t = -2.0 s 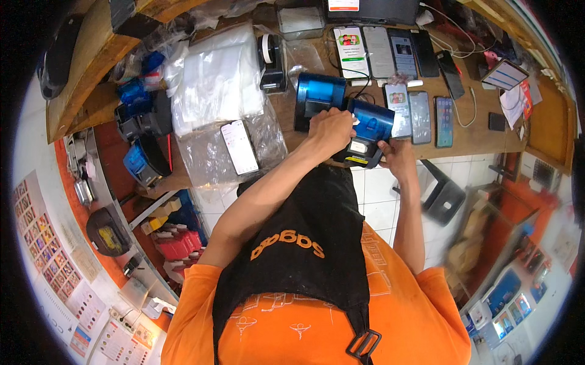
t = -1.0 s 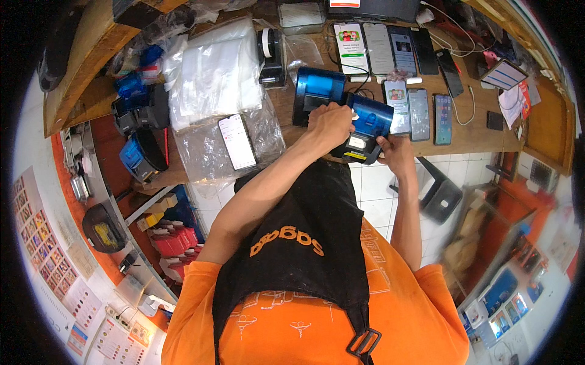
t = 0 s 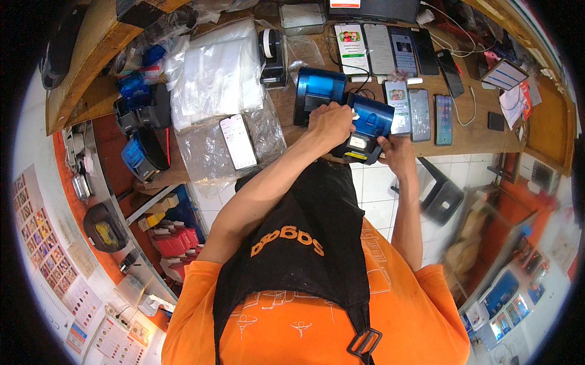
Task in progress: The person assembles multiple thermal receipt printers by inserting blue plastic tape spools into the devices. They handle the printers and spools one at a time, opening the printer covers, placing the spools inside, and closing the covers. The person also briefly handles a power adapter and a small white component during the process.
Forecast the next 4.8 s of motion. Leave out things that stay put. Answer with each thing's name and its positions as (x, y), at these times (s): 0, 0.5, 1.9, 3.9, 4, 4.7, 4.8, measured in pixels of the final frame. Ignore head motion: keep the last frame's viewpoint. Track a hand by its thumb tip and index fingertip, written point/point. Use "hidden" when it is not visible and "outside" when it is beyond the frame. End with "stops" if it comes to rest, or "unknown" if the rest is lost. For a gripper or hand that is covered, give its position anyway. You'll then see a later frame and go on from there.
black and blue receipt printer with yellow sticker: (365, 130) (363, 129) (355, 125) (333, 166) (334, 166) (332, 173) (329, 172)
small crumpled white paper: (355, 115) (353, 115) (324, 132) hidden hidden hidden hidden
left hand: (351, 129)/(343, 118) (348, 127)/(341, 120) (346, 138)/(323, 138) (296, 179)/(312, 165) (295, 178)/(311, 165) (288, 179)/(301, 173) (285, 178)/(296, 174)
right hand: (378, 139)/(382, 142) (379, 138)/(381, 143) (348, 155)/(388, 125) (342, 169)/(333, 142) (343, 170)/(334, 142) (336, 189)/(331, 173) (334, 190)/(328, 175)

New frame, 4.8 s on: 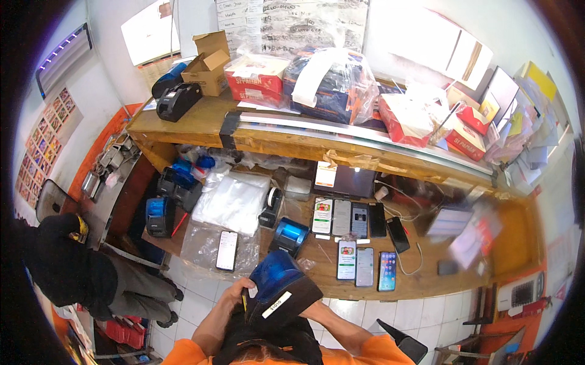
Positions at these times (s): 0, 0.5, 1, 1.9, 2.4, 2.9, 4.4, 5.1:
black and blue receipt printer with yellow sticker: (282, 290) (272, 290) (189, 265) (137, 234) (128, 221) (125, 216) (174, 304) (198, 306)
small crumpled white paper: hidden hidden hidden hidden (114, 232) (112, 228) (152, 298) (185, 344)
left hand: (248, 285)/(258, 288) (238, 284)/(244, 288) (168, 273)/(182, 267) (121, 242)/(128, 242) (123, 229)/(120, 227) (119, 224)/(119, 223) (152, 297)/(159, 298) (185, 340)/(189, 343)
right hand: (281, 301)/(279, 286) (287, 295)/(286, 284) (320, 282)/(324, 272) (277, 268)/(284, 267) (248, 262)/(265, 252) (222, 228)/(229, 224) (170, 309)/(184, 305) (194, 304)/(205, 311)

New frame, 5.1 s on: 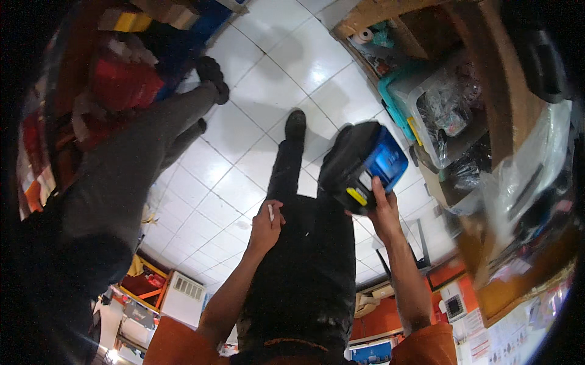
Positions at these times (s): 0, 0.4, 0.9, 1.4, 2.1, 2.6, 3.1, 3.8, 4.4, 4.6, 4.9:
black and blue receipt printer with yellow sticker: (364, 167) (408, 62) (431, 31) (443, 20) hidden hidden hidden hidden hidden hidden hidden
small crumpled white paper: (271, 212) (281, 227) (290, 234) (286, 231) (305, 218) hidden outside hidden hidden hidden hidden
left hand: (276, 205)/(279, 208) (288, 220)/(286, 217) (296, 225)/(294, 223) (291, 223)/(290, 221) (315, 196)/(316, 220) unknown
right hand: (377, 177)/(365, 175) (419, 61)/(411, 62) (439, 30)/(431, 29) (420, 36)/(431, 24) (402, 259)/(400, 251) (493, 256)/(491, 244) (539, 195)/(538, 173) unknown

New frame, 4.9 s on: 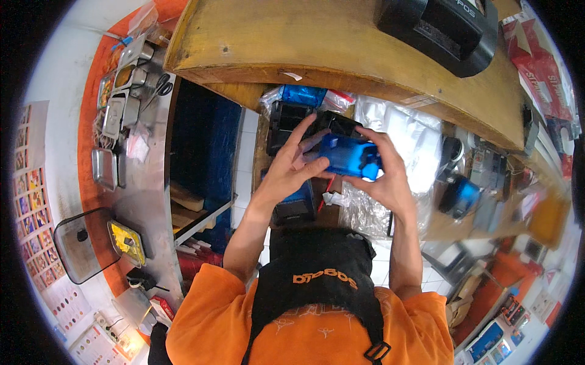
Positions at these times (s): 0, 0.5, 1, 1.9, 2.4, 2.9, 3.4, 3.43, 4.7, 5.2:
translucent blue printer cover: (349, 156) (267, 147) (285, 150) (348, 188) (347, 195) (358, 218) (360, 212) (359, 211) (339, 226) (325, 231)
black roller with white gear: hidden hidden (356, 137) (352, 207) (354, 220) (384, 230) (377, 224) (377, 224) (368, 237) (392, 245)
left hand: (326, 164)/(316, 121) (255, 157)/(245, 137) (272, 161)/(263, 139) (340, 201)/(342, 165) (345, 204)/(342, 164) (359, 249)/(345, 200) (358, 236)/(341, 193) (358, 234)/(340, 193) (346, 227)/(352, 206) (318, 226)/(325, 203)
right hand: (348, 177)/(361, 127) (329, 131)/(340, 120) (351, 149)/(354, 134) (369, 212)/(361, 200) (371, 222)/(362, 214) (384, 233)/(385, 229) (376, 229)/(398, 213) (375, 229)/(397, 212) (361, 245)/(373, 234) (384, 248)/(405, 232)

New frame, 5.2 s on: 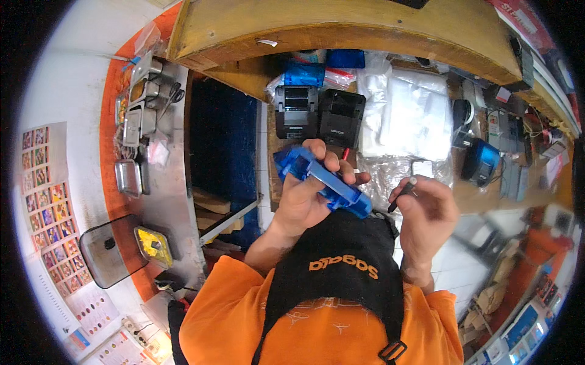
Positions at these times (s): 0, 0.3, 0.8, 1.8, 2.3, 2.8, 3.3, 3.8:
translucent blue printer cover: (324, 182) (326, 190) (333, 203) (338, 199) (344, 179) (346, 178) (351, 185) (353, 205)
black roller with white gear: (401, 195) (369, 210) (354, 225) (356, 209) (360, 172) (361, 169) (367, 181) (371, 203)
left hand: (314, 175)/(318, 153) (289, 189)/(304, 189) (322, 227)/(328, 213) (347, 209)/(339, 194) (347, 178)/(355, 164) (351, 186)/(353, 159) (355, 196)/(356, 168) (362, 214)/(367, 182)
right hand: (394, 200)/(413, 180) (364, 225)/(368, 215) (353, 246)/(347, 234) (351, 223)/(353, 212) (372, 198)/(372, 180) (374, 196)/(377, 180) (378, 199)/(389, 175) (389, 215)/(389, 206)

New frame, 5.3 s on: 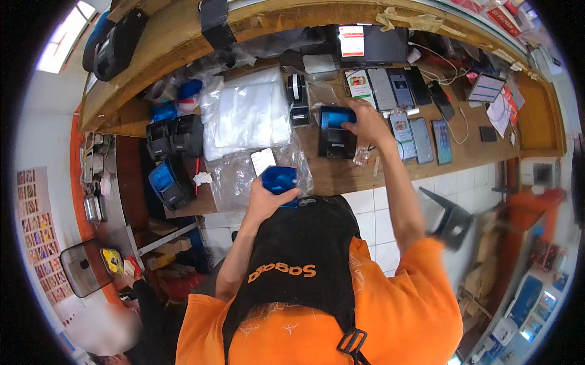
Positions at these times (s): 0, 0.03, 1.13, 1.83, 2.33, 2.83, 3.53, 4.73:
translucent blue printer cover: (281, 182) (291, 174) (318, 176) (309, 165) (303, 151) (300, 166) (302, 170) (313, 176)
black roller with white gear: hidden hidden hidden hidden (315, 145) (312, 168) (325, 172) hidden
left hand: (297, 191)/(291, 171) (301, 188)/(296, 167) (316, 189)/(324, 151) (320, 172)/(318, 149) (312, 153)/(310, 134) (303, 172)/(306, 142) (325, 181)/(312, 147) (306, 154)/(296, 146)
right hand: (346, 122)/(346, 102) (344, 124)/(343, 105) (343, 125)/(337, 112) (352, 124)/(358, 105) (318, 172)/(330, 142) (320, 183)/(332, 170) (331, 188)/(336, 167) (350, 128)/(358, 123)

